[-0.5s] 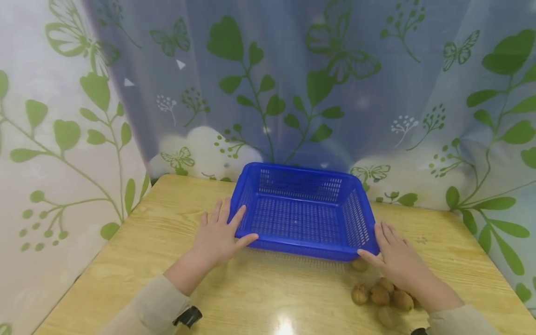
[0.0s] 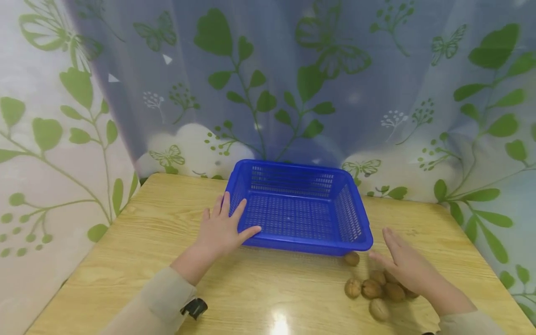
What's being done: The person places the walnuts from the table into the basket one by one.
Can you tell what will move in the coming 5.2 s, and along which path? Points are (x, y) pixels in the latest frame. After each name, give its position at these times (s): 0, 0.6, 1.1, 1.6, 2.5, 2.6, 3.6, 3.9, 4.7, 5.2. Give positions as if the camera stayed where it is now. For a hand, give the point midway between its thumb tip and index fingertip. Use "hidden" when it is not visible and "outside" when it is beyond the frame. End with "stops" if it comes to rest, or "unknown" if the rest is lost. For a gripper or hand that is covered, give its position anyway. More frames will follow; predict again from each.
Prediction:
small tan walnut: (352, 259) (352, 259) (354, 258) (380, 263) (382, 239) (378, 236) (333, 201) (322, 192) (294, 175) (278, 182)
right hand: (370, 238) (350, 250) (349, 255) (373, 258) (375, 232) (372, 230) (329, 199) (318, 191) (291, 175) (275, 183)

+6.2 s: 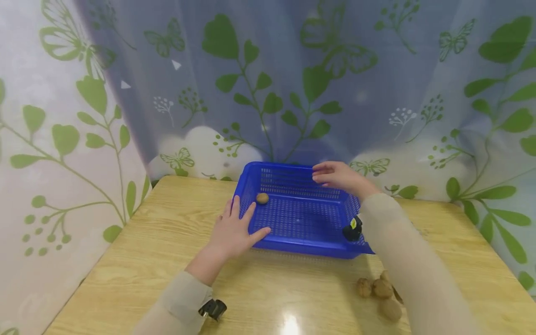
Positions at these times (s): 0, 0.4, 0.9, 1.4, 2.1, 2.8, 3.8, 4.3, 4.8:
pale ridged walnut: (417, 269) (417, 269) (417, 269) (417, 269) (417, 269) (421, 262) (394, 224) (354, 200) (337, 184)
right hand: (311, 175) (335, 185) (366, 205) (398, 226) (411, 256) (413, 251) (386, 216) (349, 194) (333, 180)

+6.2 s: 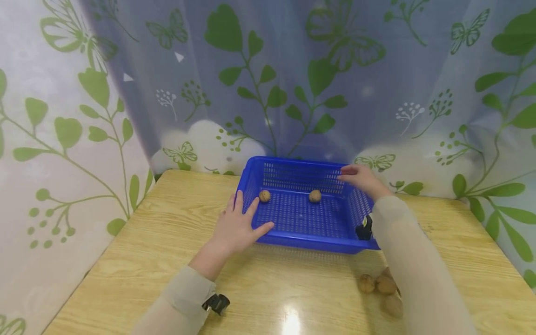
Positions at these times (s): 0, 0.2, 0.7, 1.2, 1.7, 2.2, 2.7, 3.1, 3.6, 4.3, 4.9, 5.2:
dark brown walnut: (427, 287) (427, 287) (427, 287) (427, 287) (427, 287) (427, 287) (427, 287) (428, 286) (432, 279) (446, 248) (419, 231) (399, 217)
right hand: (337, 173) (340, 171) (357, 174) (375, 196) (399, 217) (414, 247) (415, 267) (415, 271) (422, 266) (434, 235) (411, 219) (391, 208)

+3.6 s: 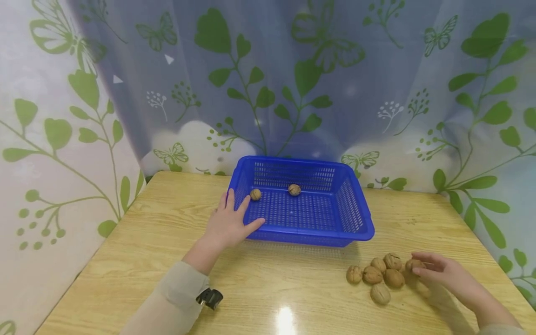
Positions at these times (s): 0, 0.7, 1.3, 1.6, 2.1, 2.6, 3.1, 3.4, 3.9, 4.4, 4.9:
dark brown walnut: (414, 267) (425, 236) (400, 221) (382, 209) (359, 182) (339, 170) (321, 177) (318, 181) (307, 190) stops
right hand: (405, 256) (415, 226) (393, 211) (375, 201) (352, 177) (333, 166) (316, 174) (314, 177) (328, 170) (352, 176) (372, 197)

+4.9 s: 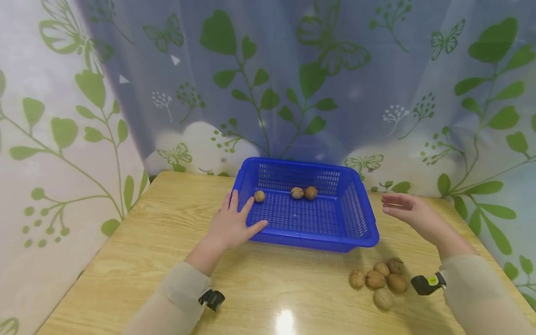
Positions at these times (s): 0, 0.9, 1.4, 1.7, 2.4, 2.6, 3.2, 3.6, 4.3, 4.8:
cracked tan walnut: (396, 266) (396, 266) (396, 264) (396, 264) (397, 264) (403, 257) (418, 232) (408, 227) (366, 195) (349, 179)
right hand: (376, 200) (390, 245) (386, 254) (387, 255) (388, 255) (393, 249) (409, 223) (399, 217) (358, 189) (342, 174)

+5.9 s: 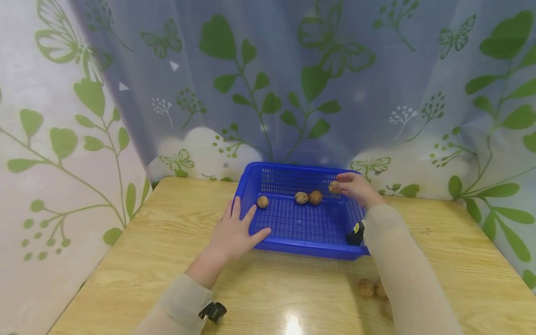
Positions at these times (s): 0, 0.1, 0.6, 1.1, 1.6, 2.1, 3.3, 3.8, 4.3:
cracked tan walnut: (334, 187) (326, 202) stops
smooth brown walnut: (408, 294) (408, 294) (408, 294) (408, 294) (408, 294) (408, 294) (412, 286) (420, 272) (420, 255)
right hand: (333, 181) (334, 180) (348, 171) (366, 189) (383, 220) (399, 252) (401, 271) (408, 260) (409, 242)

